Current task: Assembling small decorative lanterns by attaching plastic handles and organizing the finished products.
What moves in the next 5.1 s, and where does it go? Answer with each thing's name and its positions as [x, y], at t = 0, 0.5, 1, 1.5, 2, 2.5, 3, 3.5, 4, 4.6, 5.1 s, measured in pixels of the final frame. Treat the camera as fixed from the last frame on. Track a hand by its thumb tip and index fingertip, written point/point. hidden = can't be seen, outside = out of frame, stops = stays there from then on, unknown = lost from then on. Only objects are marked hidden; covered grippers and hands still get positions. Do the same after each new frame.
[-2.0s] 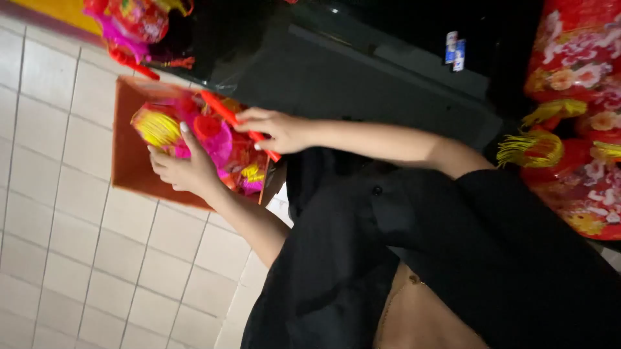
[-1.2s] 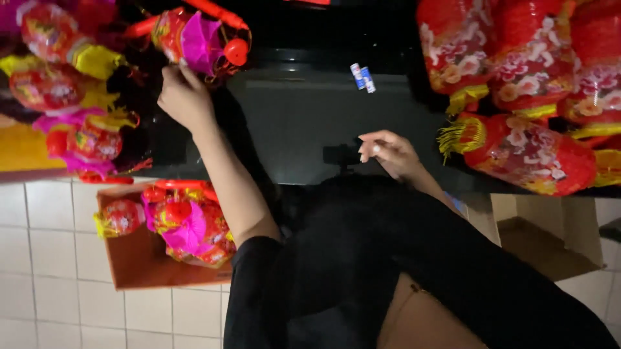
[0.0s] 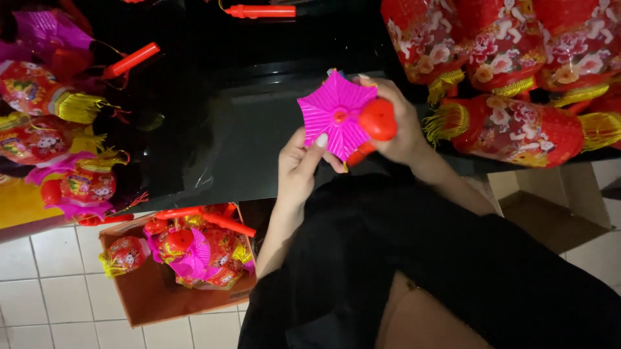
small red lantern with magenta roof and yellow tassel: [339, 118] [340, 124] [301, 107] [295, 98] [296, 99] [299, 97] [300, 95] [299, 96] [299, 95] [303, 100] [337, 120]
red plastic tube handle: [360, 154] [378, 140] [391, 127] [365, 100] [365, 94] [364, 97] [369, 91] [366, 97] [363, 98] [368, 96] [370, 89]
left hand: [322, 139]/[330, 139] [326, 171]/[298, 89] [305, 127]/[300, 102] [276, 108]/[298, 91] [274, 108]/[296, 91] [281, 111]/[300, 96] [282, 108]/[299, 93] [282, 106]/[300, 90] [280, 107]/[304, 92] [280, 102]/[308, 89] [309, 126]/[329, 102]
right hand: [353, 135]/[364, 84] [369, 119]/[362, 113] [376, 92]/[369, 92] [365, 93]/[350, 76] [366, 93]/[355, 87] [364, 89]/[352, 99] [368, 83]/[357, 90] [364, 88]/[357, 98] [363, 91]/[353, 100] [370, 84]/[356, 99] [361, 126]/[348, 79]

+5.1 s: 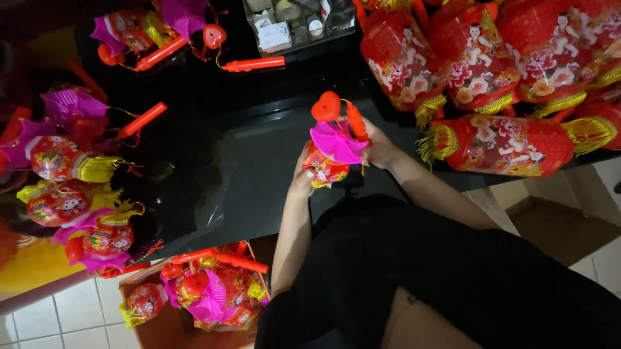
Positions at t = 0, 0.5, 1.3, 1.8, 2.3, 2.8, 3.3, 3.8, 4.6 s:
small red lantern with magenta roof and yellow tassel: [331, 155] [335, 129] [342, 165] [348, 161] [323, 119] [334, 137] [322, 120] [325, 119] [315, 115]
red plastic tube handle: [357, 124] [370, 87] [373, 126] [382, 121] [389, 100] [375, 111] [353, 108] [356, 102] [349, 109]
left hand: [305, 164]/[322, 138] [304, 140]/[307, 125] [318, 166]/[305, 114] [333, 168]/[330, 133] [337, 141]/[310, 113] [325, 148]/[333, 125] [319, 137]/[309, 104] [305, 119]/[308, 103] [338, 145]/[315, 114]
right hand: [353, 158]/[337, 116] [365, 123]/[351, 90] [376, 181]/[350, 126] [376, 163]/[364, 118] [376, 107]/[373, 115] [355, 121]/[352, 114] [334, 131]/[338, 97] [338, 131]/[338, 92] [336, 139]/[334, 96]

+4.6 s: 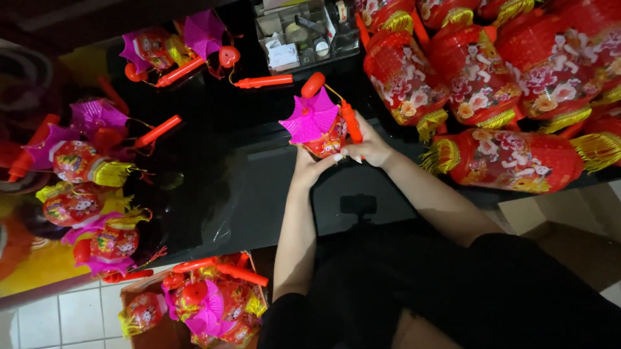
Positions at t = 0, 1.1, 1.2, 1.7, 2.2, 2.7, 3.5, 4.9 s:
small red lantern with magenta roof and yellow tassel: [318, 128] [328, 134] [330, 132] [330, 134] [339, 124] [335, 127] [347, 118] [288, 130]
red plastic tube handle: [351, 123] [358, 127] [360, 126] [361, 129] [370, 122] [366, 128] hidden [356, 128]
left hand: [341, 158]/[318, 128] [352, 169]/[343, 145] [351, 169]/[342, 145] [349, 163]/[339, 142] [358, 164]/[335, 129] [344, 157]/[342, 150] [299, 133]/[304, 120] [302, 144]/[273, 129]
right hand: [338, 152]/[336, 111] [349, 155]/[340, 139] [347, 154]/[337, 137] [347, 157]/[342, 145] [355, 147]/[352, 137] [341, 156]/[344, 147] [357, 145]/[355, 134] [360, 121]/[351, 130]

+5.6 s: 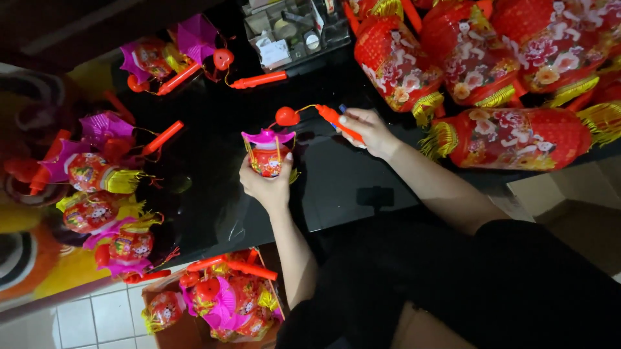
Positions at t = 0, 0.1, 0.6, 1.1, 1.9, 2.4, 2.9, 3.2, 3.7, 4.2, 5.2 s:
small red lantern with magenta roof and yellow tassel: [269, 154] [266, 156] [238, 150] stops
red plastic tube handle: [340, 123] [338, 123] [336, 121] [329, 120] [328, 117] [327, 119] [322, 123] [324, 125] [323, 126] [321, 130] [319, 118]
left hand: [291, 158]/[248, 155] [287, 157]/[241, 156] [336, 122]/[333, 106] [310, 122]/[311, 108] [298, 114]/[303, 105] [296, 113]/[301, 105] [294, 113]/[297, 108] [299, 114]/[298, 110] [294, 113]/[295, 112] [288, 110]/[295, 122] [309, 111]/[310, 108]
right hand: [340, 119]/[341, 128] [338, 119]/[339, 127] [342, 121]/[339, 118] [350, 110]/[343, 116] [340, 118]/[334, 116] [335, 127]/[335, 112] [326, 129]/[327, 119] [329, 130]/[326, 122] [329, 133]/[328, 129] [327, 136]/[321, 126] [325, 129]/[319, 113]

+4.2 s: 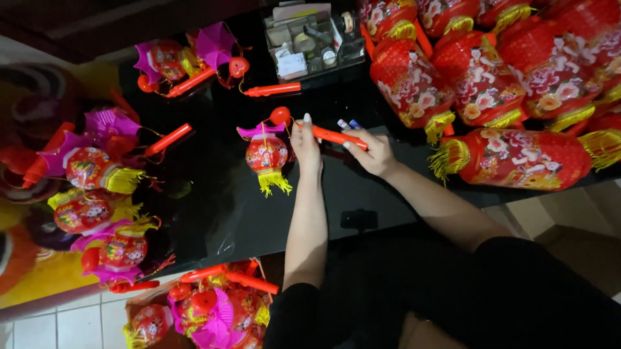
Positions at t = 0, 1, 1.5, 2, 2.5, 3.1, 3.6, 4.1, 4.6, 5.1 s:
red plastic tube handle: [339, 138] [338, 125] [317, 128] [324, 131] [332, 137] [336, 139] [341, 146] [343, 147] [338, 151] [335, 152]
blue and white battery: [344, 125] [344, 125] [344, 125] [348, 108] [347, 120] [359, 113] [359, 115] [354, 116] [357, 121] hidden
left hand: [306, 117]/[311, 129] [327, 119]/[328, 116] [306, 117]/[314, 113] [317, 117]/[323, 115] [334, 121]/[336, 118] [343, 128]/[341, 121] [353, 141]/[348, 126] [353, 141]/[347, 128] [354, 144]/[349, 133] [351, 144]/[345, 134]
right hand: [346, 142]/[341, 132] [343, 137]/[338, 121] [344, 133]/[341, 116] [348, 113]/[346, 104] [348, 125]/[340, 106] [360, 110]/[365, 99] [366, 107]/[368, 98] [361, 110]/[364, 104] [364, 114]/[368, 111] [349, 125]/[348, 130]

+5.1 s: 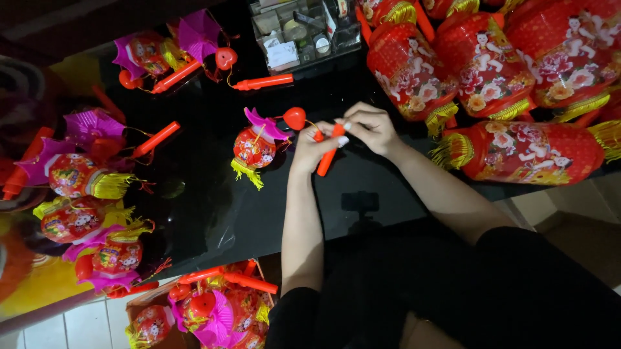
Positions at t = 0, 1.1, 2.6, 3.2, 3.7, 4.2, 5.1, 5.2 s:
red plastic tube handle: [331, 150] [328, 140] [335, 142] [338, 144] [337, 146] [340, 155] [335, 140] [330, 129]
blue and white battery: hidden [350, 99] [359, 113] [362, 115] [360, 118] [367, 129] [331, 114] [324, 111]
left hand: [348, 141]/[341, 131] [335, 124]/[333, 119] [349, 132]/[342, 122] [355, 138]/[348, 128] [355, 141]/[349, 128] [358, 150]/[353, 139] [342, 122]/[338, 118] [332, 119]/[329, 115]
right hand: [344, 122]/[343, 128] [356, 108]/[353, 97] [353, 116]/[353, 110] [369, 98]/[360, 107] [354, 110]/[351, 112] [360, 115]/[354, 115] [339, 134]/[339, 107] [329, 150]/[334, 107]

